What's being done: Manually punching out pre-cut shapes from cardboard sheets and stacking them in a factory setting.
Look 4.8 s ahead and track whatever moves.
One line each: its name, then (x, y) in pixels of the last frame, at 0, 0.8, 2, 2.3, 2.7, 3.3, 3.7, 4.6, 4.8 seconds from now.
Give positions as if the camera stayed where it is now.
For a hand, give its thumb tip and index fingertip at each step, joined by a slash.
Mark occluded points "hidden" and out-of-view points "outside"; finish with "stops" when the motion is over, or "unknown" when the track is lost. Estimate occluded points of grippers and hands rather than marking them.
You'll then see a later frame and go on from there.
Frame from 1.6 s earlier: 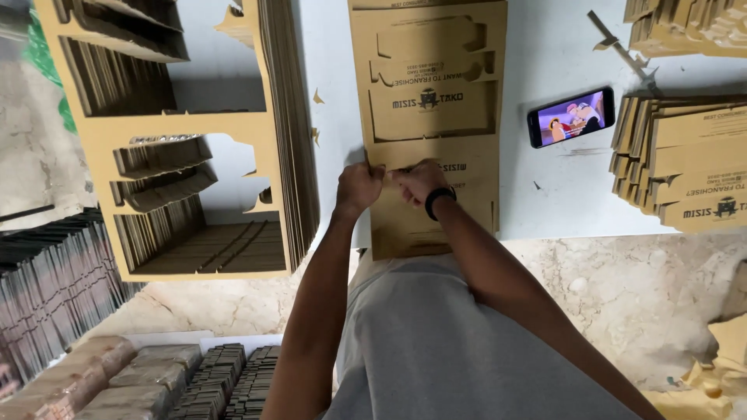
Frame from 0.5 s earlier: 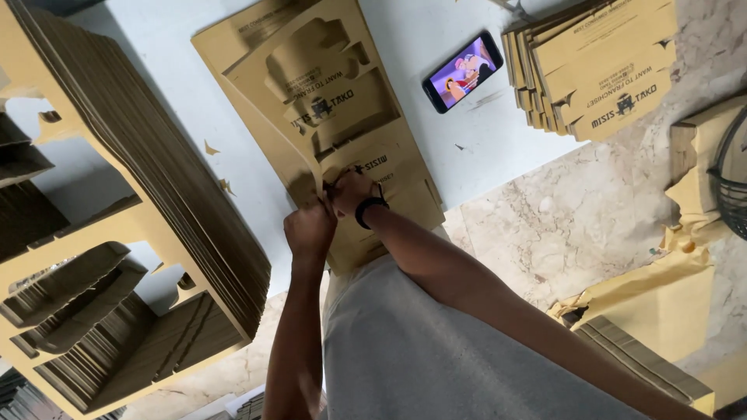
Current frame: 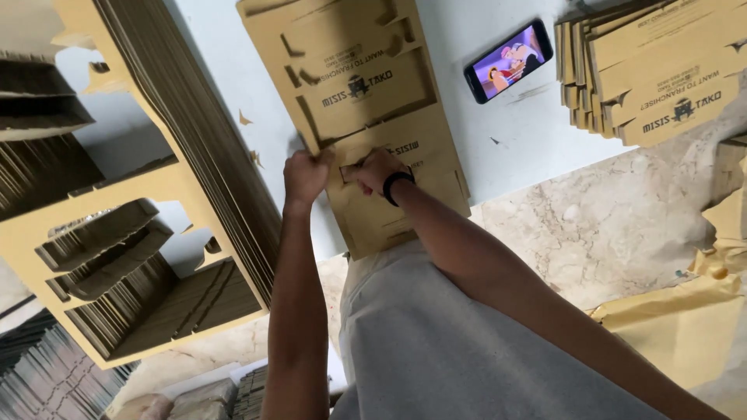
left hand: (334, 149)/(326, 161) (339, 148)/(341, 142) (344, 203)/(333, 191) (342, 210)/(334, 210) (348, 212)/(341, 210) (347, 224)/(342, 225) (357, 219)/(350, 224) (379, 227)/(366, 230) (373, 237)/(374, 249)
right hand: (341, 173)/(361, 188) (355, 154)/(361, 173) (345, 192)/(368, 204) (341, 197)/(367, 208) (346, 206)/(363, 211) (356, 204)/(374, 215) (369, 229)/(381, 235) (374, 219)/(379, 225) (374, 229)/(381, 232)

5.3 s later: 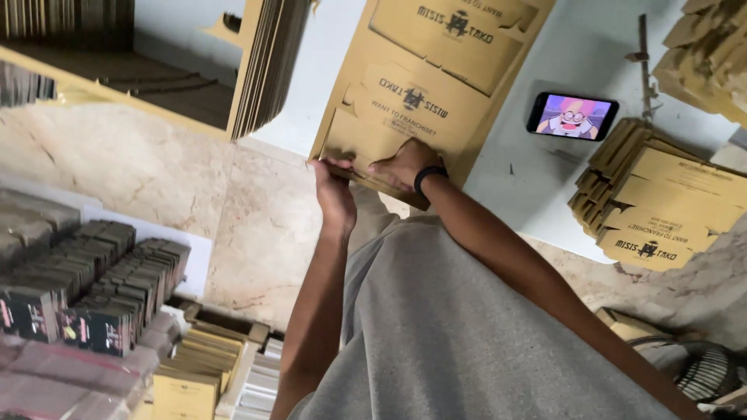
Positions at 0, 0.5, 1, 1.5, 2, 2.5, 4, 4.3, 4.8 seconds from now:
left hand: (311, 156)/(334, 161) (325, 160)/(342, 172) (416, 156)/(420, 121) (418, 182)/(465, 127) (423, 180)/(464, 126) (457, 116)/(426, 49) (479, 115)/(470, 77) (472, 107)/(471, 81) (464, 110)/(467, 81)
right hand: (375, 167)/(391, 177) (374, 170)/(386, 178) (436, 200)/(429, 214) (433, 203)/(424, 221) (445, 205)/(435, 224) (463, 125)/(483, 127) (466, 119)/(480, 119) (472, 113)/(481, 116) (476, 117)/(479, 114)

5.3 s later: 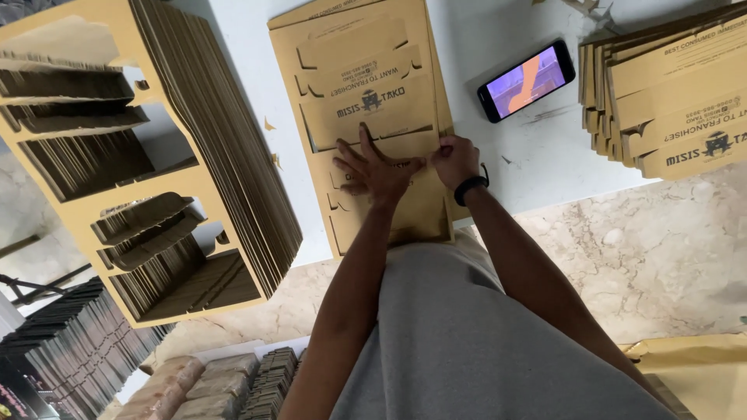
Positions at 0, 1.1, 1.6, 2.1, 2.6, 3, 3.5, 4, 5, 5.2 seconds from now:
left hand: (422, 162)/(359, 127) (415, 162)/(351, 129) (432, 179)/(366, 143) (430, 180)/(363, 145) (433, 179)/(364, 146) (430, 178)/(365, 145) (434, 175)/(365, 143) (426, 177)/(367, 144) (432, 199)/(390, 150) (429, 201)/(397, 153)
right hand: (435, 154)/(439, 146) (427, 158)/(438, 157) (441, 176)/(445, 169) (444, 175)/(445, 168) (442, 179)/(442, 172) (438, 185)/(442, 177) (439, 189)/(444, 184) (440, 189)/(447, 186) (443, 195)/(449, 196) (440, 196)/(445, 194)

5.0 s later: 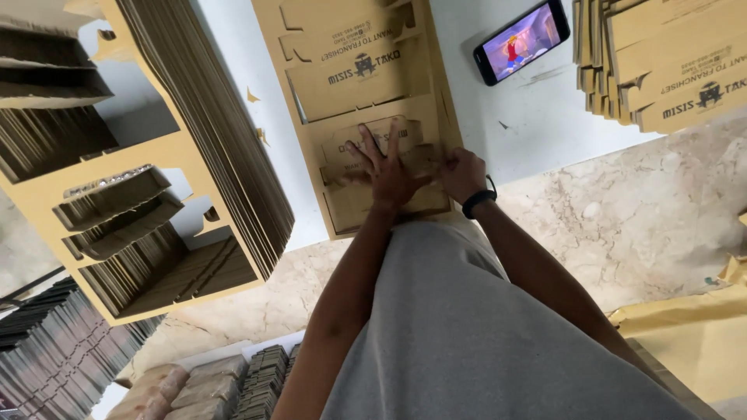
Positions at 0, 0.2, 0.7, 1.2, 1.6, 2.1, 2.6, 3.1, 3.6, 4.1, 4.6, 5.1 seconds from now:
left hand: (431, 166)/(386, 115) (427, 170)/(393, 119) (430, 171)/(391, 118) (427, 174)/(392, 117) (437, 173)/(392, 119) (435, 176)/(391, 120) (419, 153)/(368, 116) (413, 153)/(367, 116) (413, 147)/(358, 116) (410, 134)/(348, 121) (412, 140)/(342, 132) (413, 140)/(342, 134)
right hand: (440, 163)/(445, 165) (437, 164)/(441, 163) (433, 174)/(441, 166) (443, 201)/(449, 199) (439, 206)/(449, 198) (443, 196)/(455, 205) (427, 158)/(428, 168) (432, 147)/(427, 162) (438, 134)/(445, 152) (421, 134)/(417, 148) (427, 124)/(420, 136) (428, 128)/(422, 139)

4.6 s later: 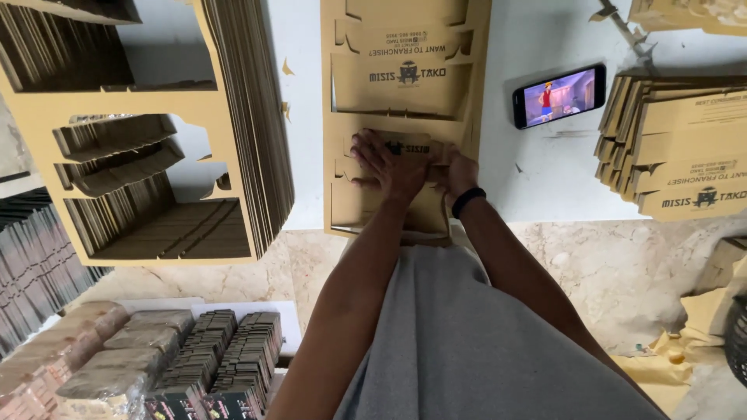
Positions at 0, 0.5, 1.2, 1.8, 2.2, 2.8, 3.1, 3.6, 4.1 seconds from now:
left hand: (431, 156)/(365, 128) (432, 157)/(365, 130) (435, 156)/(366, 128) (344, 149)/(321, 137) (351, 160)/(349, 158) (354, 169)/(343, 166) (359, 183)/(350, 174) (355, 177)/(345, 179) (371, 180)/(359, 171)
right hand: (449, 144)/(438, 153) (449, 149)/(440, 157) (461, 150)/(464, 161) (454, 153)/(451, 157) (397, 158)/(401, 166) (357, 179)/(375, 201) (361, 183)/(366, 196) (372, 202)/(381, 214) (380, 202)/(386, 208)

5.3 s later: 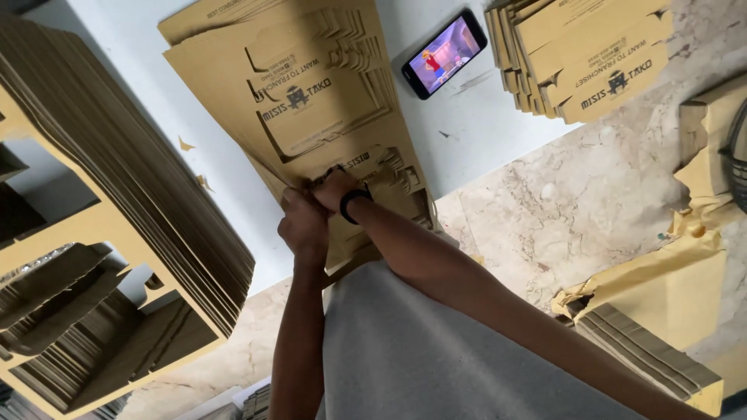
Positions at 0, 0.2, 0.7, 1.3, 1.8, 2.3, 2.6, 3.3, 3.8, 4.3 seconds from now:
bundle of brown die-cut cardboard sheet frames: (333, 145) (325, 136) (335, 136) (355, 143) (388, 157) (452, 220) (491, 262) (468, 345) outside outside
left hand: (317, 197)/(300, 200) (317, 195)/(302, 187) (292, 173)/(301, 181) (300, 199)/(308, 203) (359, 241)/(326, 219) (362, 273)/(323, 233) (408, 271)/(379, 239) (414, 416)/(384, 380) outside outside
right hand: (311, 189)/(320, 204) (314, 181)/(325, 184) (378, 148)/(380, 129) (414, 145)/(411, 101) (460, 156)/(456, 96) (540, 226)/(542, 194) (578, 280)/(584, 267) (526, 319)/(536, 281) outside/(370, 419) (102, 398)/outside

